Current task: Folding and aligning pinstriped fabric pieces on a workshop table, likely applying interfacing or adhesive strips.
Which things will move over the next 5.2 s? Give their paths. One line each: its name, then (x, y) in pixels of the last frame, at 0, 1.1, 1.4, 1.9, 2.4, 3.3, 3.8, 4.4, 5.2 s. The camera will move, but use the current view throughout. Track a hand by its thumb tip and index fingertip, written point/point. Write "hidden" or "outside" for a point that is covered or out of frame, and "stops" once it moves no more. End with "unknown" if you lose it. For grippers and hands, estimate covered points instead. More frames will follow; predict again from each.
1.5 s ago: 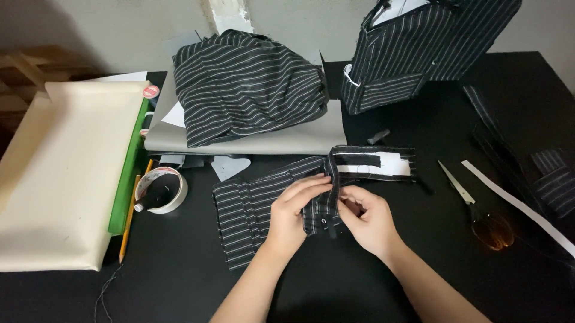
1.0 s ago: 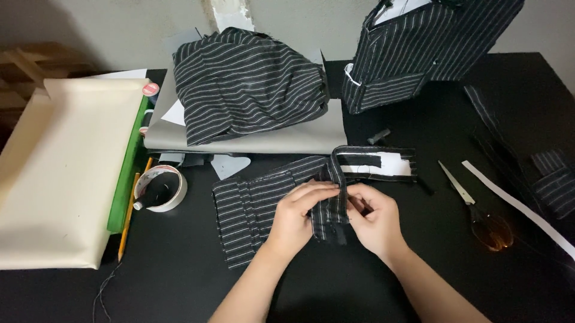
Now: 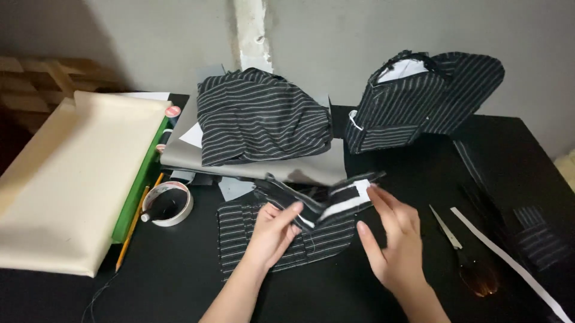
long pinstriped fabric strip with zipper and white backing: (319, 206) (355, 267) (353, 270) (357, 274) (359, 272) (345, 279) (325, 277) (344, 275) (353, 254)
left hand: (301, 208)/(307, 204) (340, 232)/(333, 233) (342, 234)/(338, 235) (350, 242)/(350, 235) (335, 225)/(338, 226) (325, 229)/(330, 231) (317, 226)/(315, 233) (331, 223)/(332, 218) (315, 210)/(321, 214)
right hand: (361, 225)/(371, 191) (340, 228)/(338, 229) (349, 223)/(347, 225) (348, 225)/(347, 226) (420, 206)/(420, 206) (515, 215)/(514, 217) (530, 222)/(531, 221) (333, 238)/(360, 234) (351, 227)/(371, 240)

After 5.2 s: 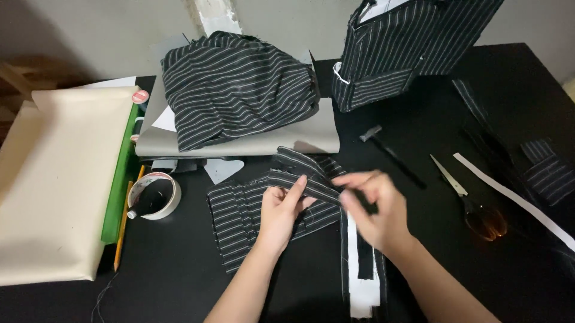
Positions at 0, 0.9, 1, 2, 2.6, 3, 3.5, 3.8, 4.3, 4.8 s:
long pinstriped fabric strip with zipper and white backing: (350, 220) (354, 226) (354, 227) (356, 229) (351, 222) (338, 218) (357, 200) stops
left hand: (305, 179)/(313, 182) (315, 182)/(319, 180) (317, 189)/(319, 186) (312, 191)/(313, 189) (308, 186)/(308, 193) (283, 171)/(282, 183) (296, 178)/(285, 197) (304, 180)/(292, 200) (310, 184)/(309, 189) (313, 182)/(311, 192)
right hand: (344, 193)/(366, 204) (342, 200)/(371, 188) (342, 199)/(371, 188) (374, 173)/(385, 179) (359, 179)/(347, 178) (351, 202)/(344, 212) (397, 181)/(388, 178) (405, 162)/(395, 157) (336, 196)/(333, 197) (335, 203)/(330, 208)

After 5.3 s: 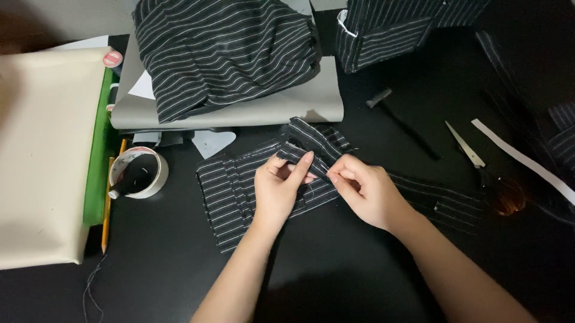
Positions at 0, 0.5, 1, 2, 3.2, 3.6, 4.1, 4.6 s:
long pinstriped fabric strip with zipper and white backing: (364, 179) (369, 180) (371, 181) (384, 166) (351, 171) (314, 141) (337, 187) (348, 212)
left hand: (309, 159)/(308, 161) (309, 160)/(306, 166) (312, 160)/(308, 162) (324, 184)/(342, 179) (289, 154)/(284, 150) (248, 143)/(250, 143) (286, 153)/(287, 150) (309, 168)/(307, 162)
right hand: (336, 179)/(331, 183) (337, 177)/(333, 182) (336, 176)/(335, 181) (348, 194)/(347, 169) (322, 199)/(325, 213) (325, 213)/(319, 197) (367, 154)/(346, 161) (343, 184)/(338, 182)

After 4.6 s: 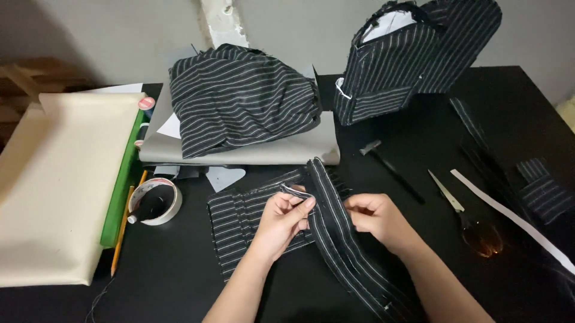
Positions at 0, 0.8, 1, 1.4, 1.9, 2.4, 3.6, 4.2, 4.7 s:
long pinstriped fabric strip with zipper and white backing: (343, 244) (350, 248) (351, 248) (351, 249) (349, 248) (347, 246) (352, 267) (362, 240) (336, 246)
left hand: (309, 203)/(308, 197) (317, 206)/(318, 199) (321, 204)/(318, 197) (318, 206)/(319, 201) (313, 197)/(298, 212) (309, 197)/(286, 215) (342, 228)/(351, 227) (316, 192)/(340, 198) (345, 228)/(347, 203)
right hand: (339, 218)/(335, 216) (344, 205)/(341, 206) (342, 202)/(338, 203) (380, 175)/(381, 179) (468, 169)/(474, 176) (533, 179)/(527, 181) (341, 221)/(344, 207) (357, 187)/(384, 184) (358, 182)/(384, 182)

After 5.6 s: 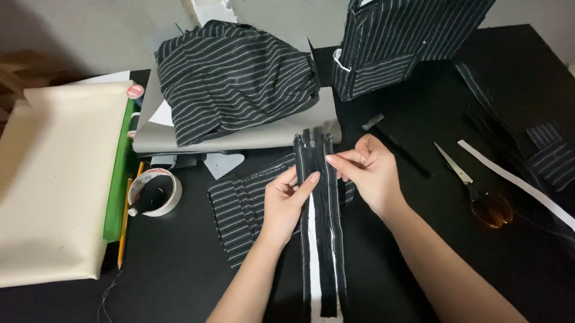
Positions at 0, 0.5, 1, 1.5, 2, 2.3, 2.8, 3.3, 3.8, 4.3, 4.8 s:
long pinstriped fabric strip with zipper and white backing: (322, 229) (327, 226) (361, 218) (372, 225) (376, 228) (376, 228) (366, 210) (361, 206) (366, 208) (370, 210) (399, 212)
left hand: (319, 174)/(314, 157) (298, 167)/(295, 162) (317, 174)/(313, 171) (323, 179)/(322, 183) (314, 176)/(311, 158) (332, 184)/(328, 180) (314, 172)/(308, 184) (312, 168)/(309, 181) (314, 173)/(309, 184) (317, 176)/(315, 174) (325, 193)/(334, 182)
right hand: (334, 158)/(363, 158) (318, 206)/(337, 193) (348, 183)/(366, 179) (342, 180)/(358, 184) (335, 190)/(360, 185) (336, 188)/(360, 183) (372, 172)/(363, 186) (342, 183)/(337, 181) (340, 196)/(336, 197) (341, 195)/(336, 195) (345, 195)/(339, 195)

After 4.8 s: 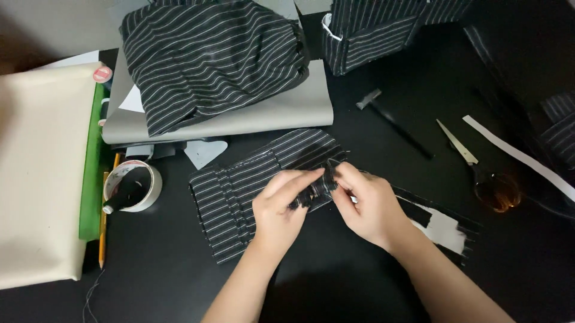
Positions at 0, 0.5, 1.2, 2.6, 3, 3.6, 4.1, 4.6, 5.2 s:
long pinstriped fabric strip with zipper and white backing: (395, 205) (394, 206) (351, 193) (344, 229) (351, 225) (358, 222) (361, 232) (365, 219) (357, 221)
left hand: (313, 186)/(321, 173) (302, 182)/(317, 170) (287, 161)/(286, 159) (316, 174)/(311, 170) (324, 178)/(322, 174) (318, 176)/(314, 175) (326, 184)/(323, 182) (304, 172)/(310, 174) (293, 168)/(280, 191)
right hand: (337, 185)/(330, 185) (329, 182)/(324, 177) (326, 188)/(335, 200) (322, 186)/(312, 181) (335, 175)/(328, 172) (326, 176)/(323, 173) (370, 159)/(373, 153) (492, 129)/(497, 138) outside/(571, 144)

